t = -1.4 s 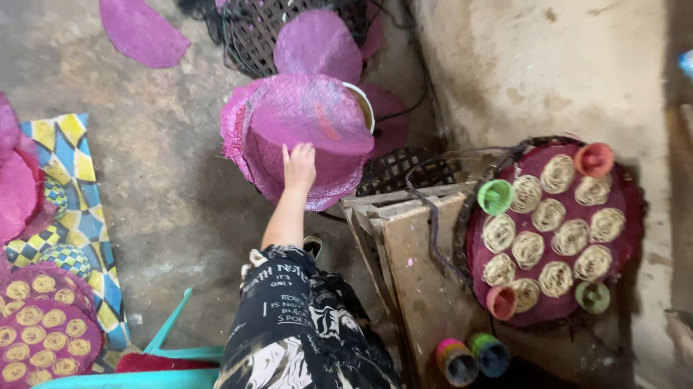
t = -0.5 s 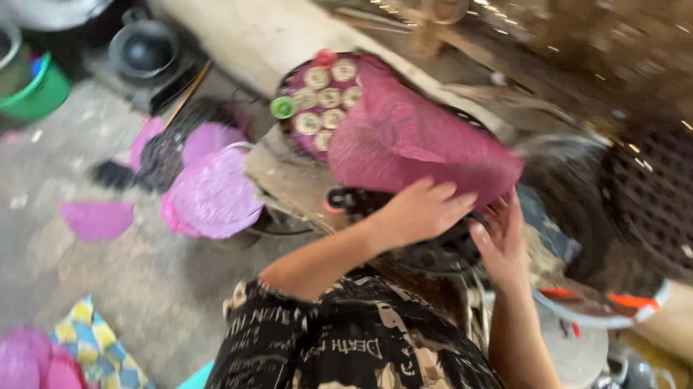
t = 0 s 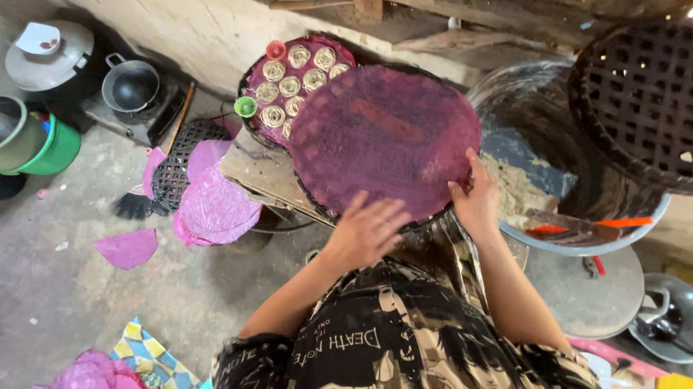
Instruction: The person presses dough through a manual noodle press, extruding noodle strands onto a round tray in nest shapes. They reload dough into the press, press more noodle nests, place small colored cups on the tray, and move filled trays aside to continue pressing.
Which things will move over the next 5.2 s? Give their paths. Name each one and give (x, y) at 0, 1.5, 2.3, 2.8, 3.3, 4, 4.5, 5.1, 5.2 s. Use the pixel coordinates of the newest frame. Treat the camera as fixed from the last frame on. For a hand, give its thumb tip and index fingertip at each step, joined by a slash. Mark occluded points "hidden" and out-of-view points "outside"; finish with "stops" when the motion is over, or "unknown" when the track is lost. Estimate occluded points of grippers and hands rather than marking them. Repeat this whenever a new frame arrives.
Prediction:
noodle press half with metal barrel: hidden (504, 214) (451, 192) (454, 188) (449, 202) (392, 176) (393, 182) (384, 198) (393, 203)
wooden noodle press plunger: hidden (548, 194) (471, 180) (478, 181) (464, 200) (406, 164) (404, 169) (399, 192) (407, 194)
left hand: (396, 235)/(404, 214) (382, 54)/(454, 49) (355, 69)/(411, 46) (350, 57)/(407, 36) (353, 84)/(407, 67) (288, 59)/(328, 42) (260, 64)/(300, 44) (257, 94)/(302, 71) (275, 98)/(319, 78)
right hand: (451, 185)/(469, 150) (580, 278)/(519, 245) (530, 216)/(505, 251) (543, 233)/(522, 248) (521, 251)/(503, 265) (458, 192)/(447, 225) (467, 199)/(464, 225) (455, 220)/(446, 236) (464, 223)/(452, 233)

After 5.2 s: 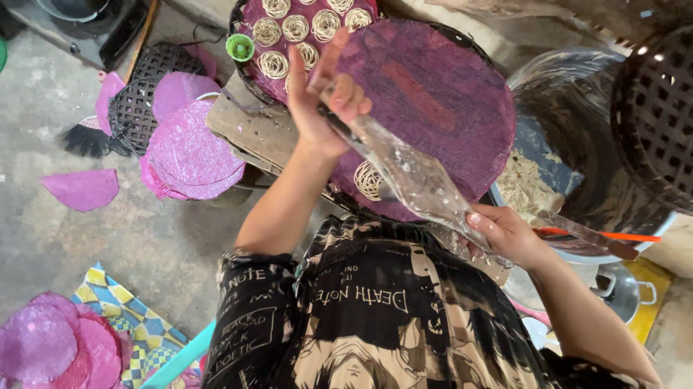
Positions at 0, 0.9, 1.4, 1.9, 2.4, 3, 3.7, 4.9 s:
noodle press half with metal barrel: (406, 189) (560, 146) (479, 130) (433, 72) (413, 80) (384, 96) (508, 162) (534, 160)
wooden noodle press plunger: (422, 182) (679, 88) outside (600, 159) (565, 152) (543, 159) (515, 205) (527, 210)
wooden-handled dough spatula: (585, 234) (585, 234) (585, 234) (523, 217) (498, 222) (474, 178) (635, 238) outside
lump of pale dough: hidden hidden hidden hidden hidden hidden (563, 187) (573, 168)
left hand: (288, 51)/(345, 33) (539, 131)/(555, 107) (483, 162)/(497, 139) (484, 114)/(489, 84) (450, 127)/(461, 86) (421, 145)/(439, 96) (499, 183)/(520, 152) (524, 163)/(533, 142)
right hand: (471, 214)/(454, 220) (640, 102)/outside outside (521, 214)/(531, 204) (510, 210)/(511, 207) (463, 185)/(470, 187) (648, 272)/(640, 240) (689, 229)/(681, 201)

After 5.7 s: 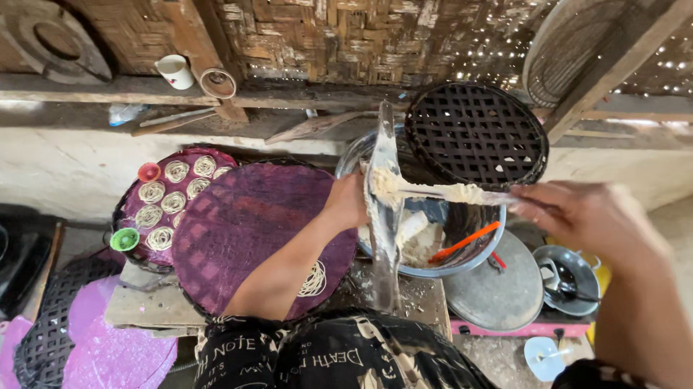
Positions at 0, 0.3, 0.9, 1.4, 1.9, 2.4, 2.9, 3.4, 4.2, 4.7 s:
noodle press half with metal barrel: (383, 189) (402, 206) (404, 182) (390, 176) (383, 174) (373, 174) (348, 154) (329, 142) (261, 162) (362, 227)
wooden noodle press plunger: (403, 232) (417, 239) (415, 222) (408, 237) (398, 246) (396, 243) (398, 235) (367, 247) (380, 195) (392, 147)
wooden-handled dough spatula: (487, 198) (487, 199) (455, 182) (443, 202) (434, 224) (454, 195) (467, 177) (417, 204) (431, 246) (427, 238)
lump of pale dough: (387, 185) (407, 205) (408, 178) (391, 173) (385, 173) (373, 173) (348, 153) (319, 156) (260, 162) (362, 227)
left hand: (381, 199)/(378, 182) (396, 216)/(395, 200) (396, 190)/(389, 176) (391, 185)/(378, 172) (387, 182)/(379, 165) (383, 185)/(394, 177) (364, 167)/(373, 164) (318, 170)/(332, 173) (313, 181)/(312, 158) (362, 198)/(358, 166)
right hand: (515, 212)/(517, 190) (484, 205)/(506, 207) (474, 207)/(478, 193) (461, 221)/(469, 214) (455, 231)/(463, 224) (467, 218)/(469, 206) (472, 195)/(477, 184) (437, 212)/(443, 198) (449, 268)/(449, 257) (440, 254)/(440, 245)

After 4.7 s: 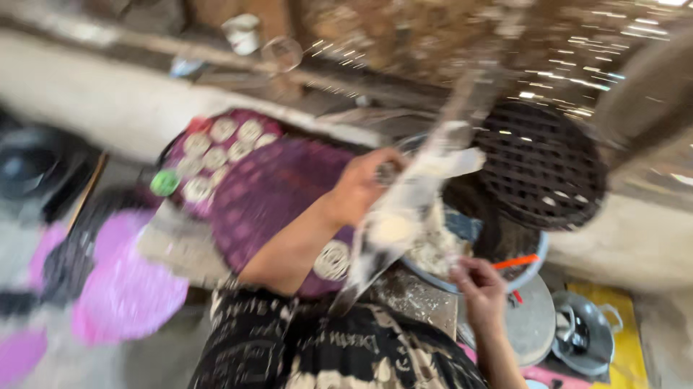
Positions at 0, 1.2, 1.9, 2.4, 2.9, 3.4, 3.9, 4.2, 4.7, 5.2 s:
noodle press half with metal barrel: (393, 229) (273, 228) (301, 224) (305, 236) (294, 205) (294, 219) (298, 229) (313, 213) (327, 208) (335, 212)
wooden noodle press plunger: (444, 157) (348, 172) (315, 192) (354, 171) (320, 174) (321, 191) (328, 209) (339, 193) (354, 187) (361, 195)
wooden-handled dough spatula: (449, 254) hidden hidden hidden hidden hidden hidden hidden hidden (446, 272)
left hand: (400, 201)/(404, 168) (295, 237)/(291, 204) (318, 238)/(308, 212) (207, 210)/(199, 84) (170, 131)/(204, 110) (135, 146)/(169, 136) (151, 163)/(181, 164) (190, 144)/(216, 129) (217, 122)/(245, 98) (209, 126)/(242, 99)
right hand: (458, 273)/(461, 264) (363, 217)/(356, 139) (354, 255)/(336, 182) (433, 212)/(368, 235) (376, 194)/(351, 205) (404, 222)/(380, 216) (403, 238)/(385, 233) (401, 223)/(386, 220) (405, 210)/(389, 214) (421, 225)/(414, 229)

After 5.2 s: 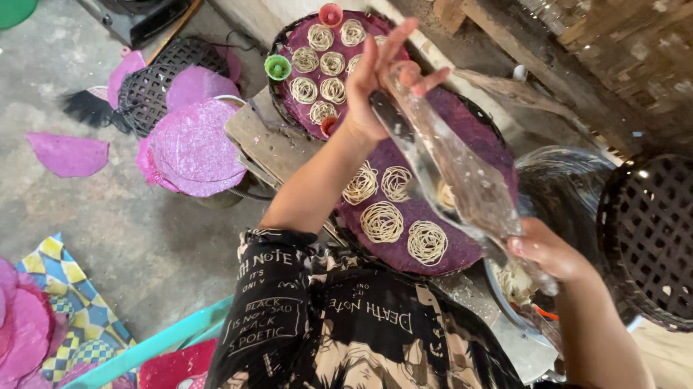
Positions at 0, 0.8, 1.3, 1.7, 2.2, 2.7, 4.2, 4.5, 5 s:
noodle press half with metal barrel: (435, 189) (444, 182) (452, 196) (455, 200) (445, 202) (489, 213) (470, 246) (492, 240) (423, 169)
wooden noodle press plunger: (474, 186) (481, 183) (486, 197) (490, 200) (473, 204) (527, 219) (491, 248) (514, 243) (438, 158)
left hand: (363, 35)/(415, 19) (396, 21)/(457, 4) (419, 47)/(464, 36) (413, 27)/(469, 14) (397, 35)/(453, 26) (465, 35)/(517, 38) (437, 90)/(483, 91) (477, 75)/(529, 79) (453, 175)/(458, 121)
right hand: (510, 243)/(491, 237) (503, 236)/(481, 227) (519, 249)/(484, 251) (521, 263)/(490, 258) (495, 262)/(480, 258) (551, 284)/(512, 267) (510, 302)/(494, 311) (523, 303)/(507, 297) (502, 210)/(504, 189)

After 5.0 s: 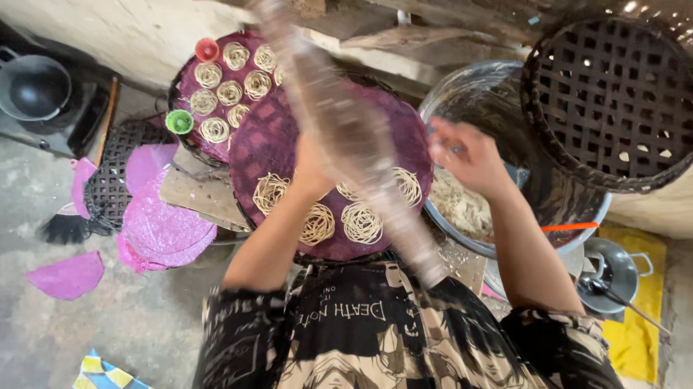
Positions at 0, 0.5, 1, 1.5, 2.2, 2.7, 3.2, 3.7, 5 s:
round purple mesh mat: (330, 168) (344, 165) (340, 159) stops
dark woven bamboo tray: (330, 170) (345, 171) (337, 163) stops
noodle press half with metal barrel: (341, 151) (192, 238) (286, 188) (425, 178) (424, 169) (418, 191) (437, 180) (458, 125) (402, 186)
wooden noodle press plunger: (349, 135) (140, 236) (290, 182) (444, 162) (444, 160) (434, 180) (451, 174) (481, 90) hidden
left hand: (371, 144)/(349, 92) (225, 226)/(179, 160) (326, 186)/(317, 143) (323, 48)/(385, 33) (313, 36)/(358, 21) (303, 52)/(346, 44) (344, 51)/(398, 44) (445, 129)/(441, 113) (421, 183)/(438, 137)
right hand: (440, 151)/(439, 130) (436, 165)/(438, 173) (421, 250)/(415, 253) (510, 204)/(472, 234) (496, 203)/(490, 224) (482, 222)/(479, 236) (488, 213)/(480, 222) (503, 161)/(507, 158) unknown

